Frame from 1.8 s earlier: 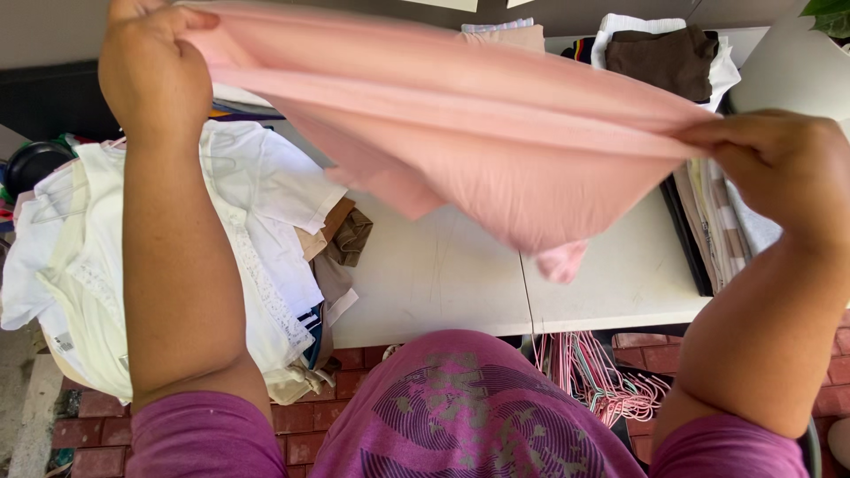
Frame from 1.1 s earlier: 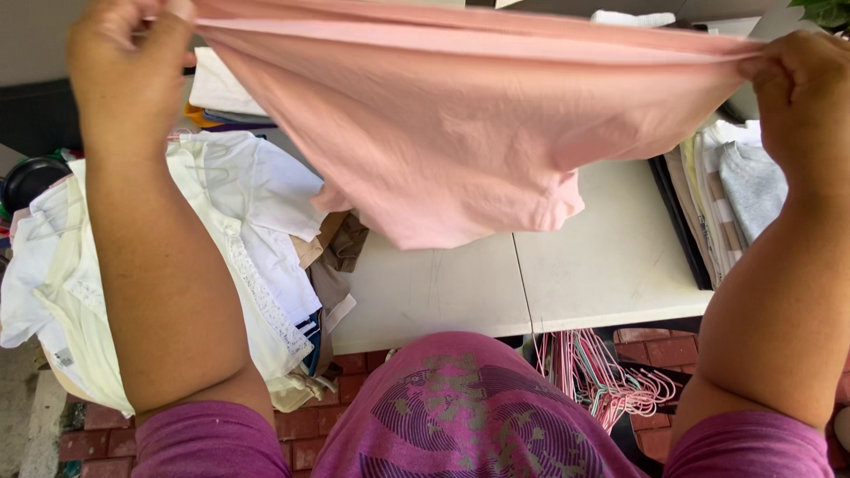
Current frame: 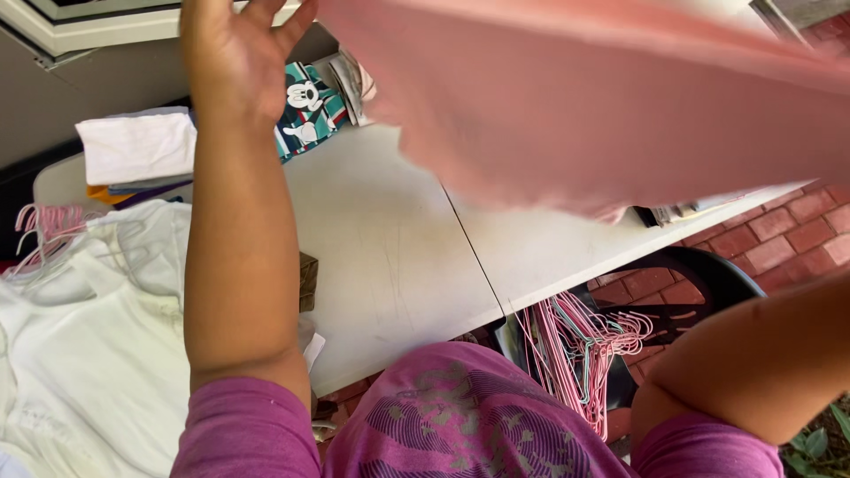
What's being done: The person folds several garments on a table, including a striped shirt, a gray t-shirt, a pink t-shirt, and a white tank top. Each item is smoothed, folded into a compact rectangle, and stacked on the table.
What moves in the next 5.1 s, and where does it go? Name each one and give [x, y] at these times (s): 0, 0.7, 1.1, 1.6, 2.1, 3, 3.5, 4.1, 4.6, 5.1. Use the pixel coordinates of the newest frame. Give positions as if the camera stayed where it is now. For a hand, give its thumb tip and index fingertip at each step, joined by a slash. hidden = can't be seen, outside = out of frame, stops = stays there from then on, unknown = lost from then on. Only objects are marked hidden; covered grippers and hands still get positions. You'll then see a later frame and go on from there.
pink t-shirt with fruit print: [571, 113] [421, 245] [417, 231] [421, 242] [425, 243] [382, 37] [422, 166] [439, 220] [435, 225] [441, 221]
right hand: [775, 175]/[773, 172] [412, 365]/[397, 356] [534, 223]/[544, 202] [523, 170]/[525, 150] [512, 145]/[509, 149] outside [562, 176]/[557, 153] [571, 224]/[570, 212] [512, 231]/[523, 201] [519, 234]/[509, 235]

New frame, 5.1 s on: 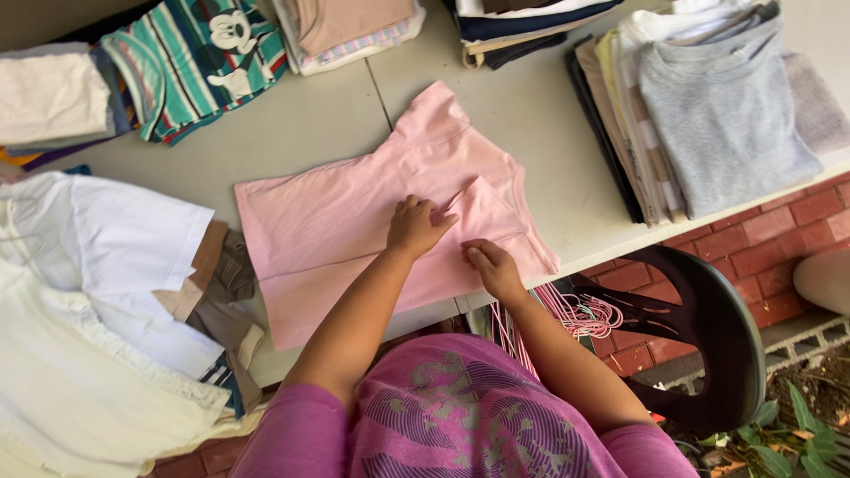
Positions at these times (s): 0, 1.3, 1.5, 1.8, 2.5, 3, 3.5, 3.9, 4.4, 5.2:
pink t-shirt with fruit print: [392, 226] [394, 232] [390, 239] [393, 234] [394, 260] [379, 258] [386, 250] stops
left hand: [452, 222]/[432, 214] [283, 223]/[279, 209] [273, 212]/[265, 190] [277, 209]/[272, 202] [269, 307]/[273, 294] [423, 262]/[434, 259] [449, 245]/[457, 239] [449, 251]/[447, 237] [442, 269]/[440, 261] [438, 230]/[425, 214]
right hand: [475, 249]/[466, 245] [488, 165]/[496, 150] [464, 123]/[478, 112] [474, 114]/[481, 109] [525, 247]/[518, 232] [500, 252]/[513, 245] [511, 250]/[514, 247] [517, 252]/[517, 244] [506, 262]/[503, 259] [508, 203]/[508, 193]

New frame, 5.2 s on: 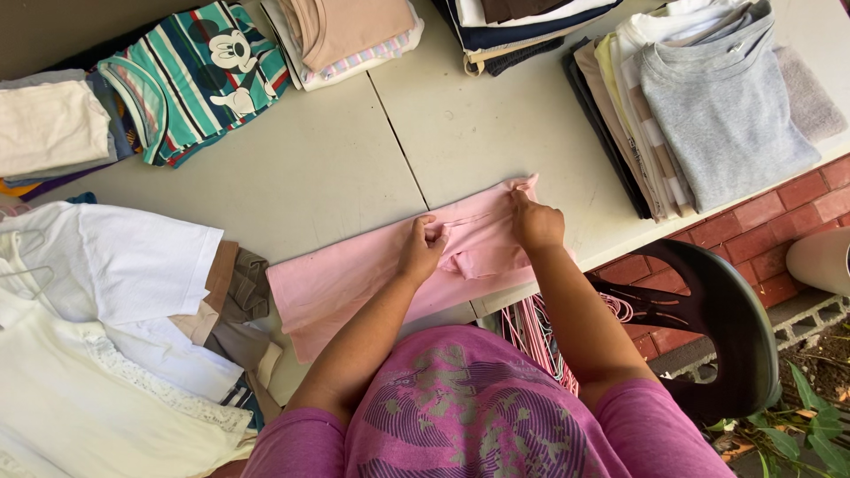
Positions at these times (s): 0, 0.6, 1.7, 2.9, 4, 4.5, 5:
pink t-shirt with fruit print: [392, 259] [400, 274] [391, 270] [443, 255] [439, 245] [470, 238] [440, 246]
left hand: [449, 236]/[434, 221] [303, 305]/[271, 305] [337, 281]/[300, 241] [388, 312]/[380, 285] [389, 254]/[379, 240] [403, 238]/[415, 236] [380, 240]/[369, 216]
right hand: [518, 204]/[517, 194] [492, 211]/[505, 181] [455, 237]/[444, 229] [497, 250]/[504, 232] [447, 242]/[459, 216] [441, 262]/[449, 235] [504, 245]/[502, 234]

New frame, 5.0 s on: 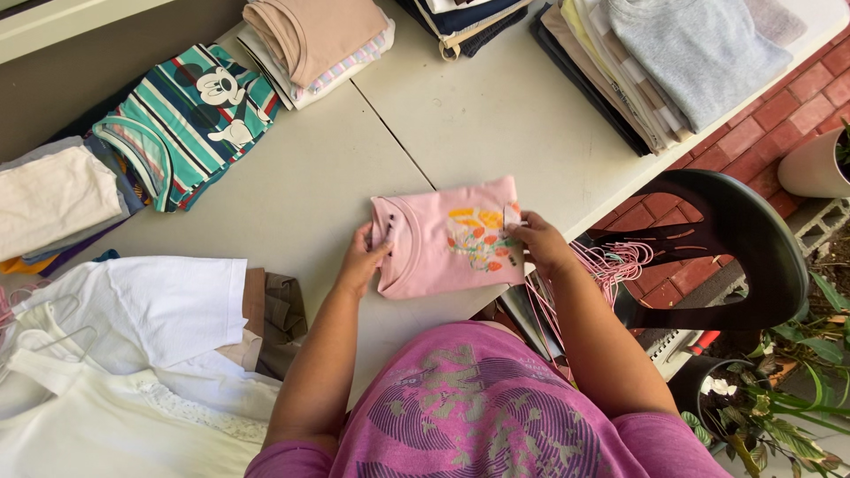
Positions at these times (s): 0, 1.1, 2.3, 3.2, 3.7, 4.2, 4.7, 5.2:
pink t-shirt with fruit print: [448, 239] [761, 4] hidden hidden hidden [756, 52] stops
white tank top with lace trim: [106, 432] [106, 432] [106, 432] [198, 398] [177, 429] [363, 285] [403, 260] [473, 243]
white wire hanger: [46, 343] [46, 343] [46, 343] [32, 319] [96, 311] [454, 181] [506, 194] [463, 133]
left hand: [389, 245]/[374, 226] outside [226, 354]/[208, 349] outside [15, 430]/outside [263, 209]/[260, 194] [294, 179]/[288, 162] [484, 202]/[493, 216]
right hand: [508, 224]/[504, 215] [762, 85]/[819, 69] [335, 235]/[330, 235] [109, 310]/[118, 293] [209, 297]/[225, 292] [522, 211]/[524, 214] [571, 226]/[594, 241] [549, 195]/[534, 202]

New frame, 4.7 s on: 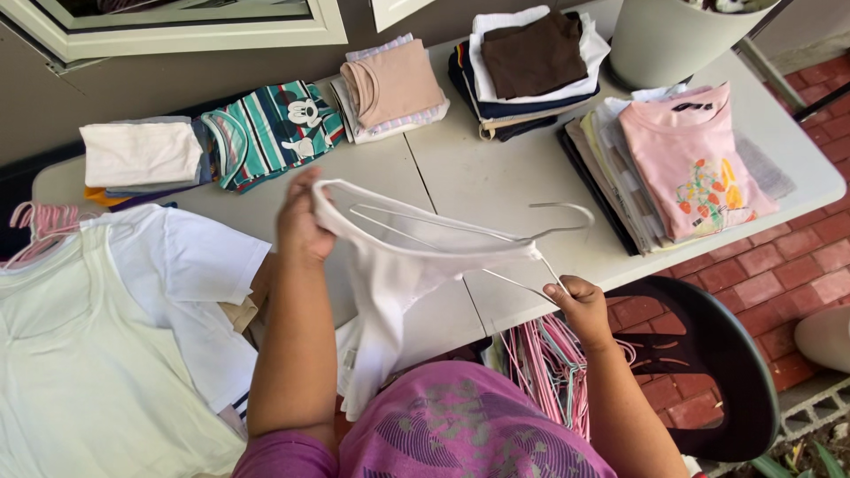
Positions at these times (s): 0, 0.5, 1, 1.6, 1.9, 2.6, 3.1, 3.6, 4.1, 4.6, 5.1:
white tank top with lace trim: [392, 285] [458, 286] [444, 288] [438, 308] [435, 299] [409, 296] [409, 296] [409, 296] [424, 306] [388, 265] [401, 260]
white wire hanger: [491, 246] [469, 183] [438, 184] [600, 236] [708, 337] [617, 358] [593, 347] hidden hidden hidden hidden
left hand: [319, 184]/[318, 171] [461, 234]/[467, 248] [459, 229]/[466, 251] [510, 280]/[515, 270] [501, 232]/[501, 221] [526, 228]/[526, 212] [501, 227]/[501, 211] [367, 301]/[354, 289] [352, 373]/[347, 372] [265, 287]/[282, 287] [330, 315]/[329, 317]
right hand: [544, 287]/[563, 306] [528, 254]/[516, 259] [527, 262]/[531, 254] [598, 328]/[591, 319] [692, 436]/[681, 423] [609, 391]/[608, 397] [601, 390]/[610, 387] [560, 294]/[561, 289] [456, 282]/[457, 277] [426, 203]/[426, 193] [325, 330]/[330, 309]

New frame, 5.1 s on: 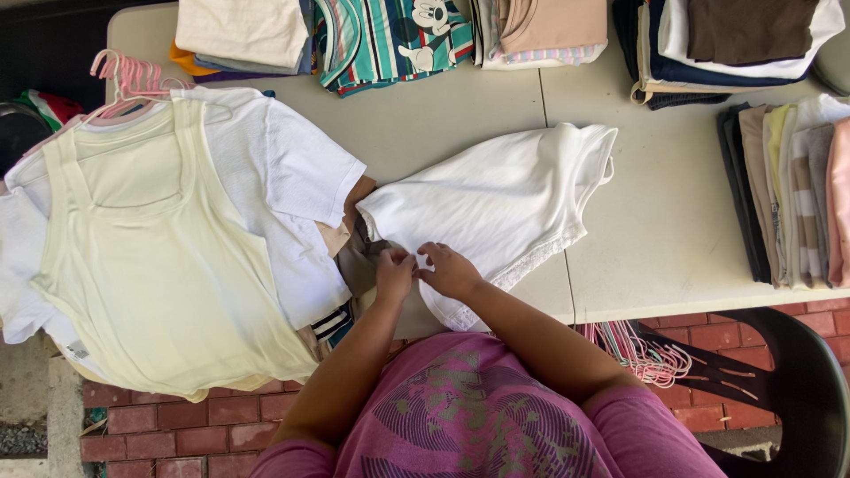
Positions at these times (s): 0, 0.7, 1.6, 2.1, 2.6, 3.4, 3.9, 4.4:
white tank top with lace trim: [485, 212] [510, 197] [498, 154] [530, 221] [515, 251] [507, 246] [527, 222] [564, 256]
left hand: [413, 255]/[409, 256] [477, 222]/[491, 219] [526, 127]/[517, 103] [475, 147]/[447, 60] [376, 171]/[379, 136] [480, 207]/[516, 195] [468, 170]/[465, 109] [683, 258]/[711, 172]
right hand: [417, 276]/[423, 254] [456, 262]/[447, 241] [491, 233]/[488, 226] [728, 176]/[691, 145] [682, 219]/[636, 190] [580, 227]/[544, 199] [703, 194]/[713, 141] [726, 307]/[749, 217]

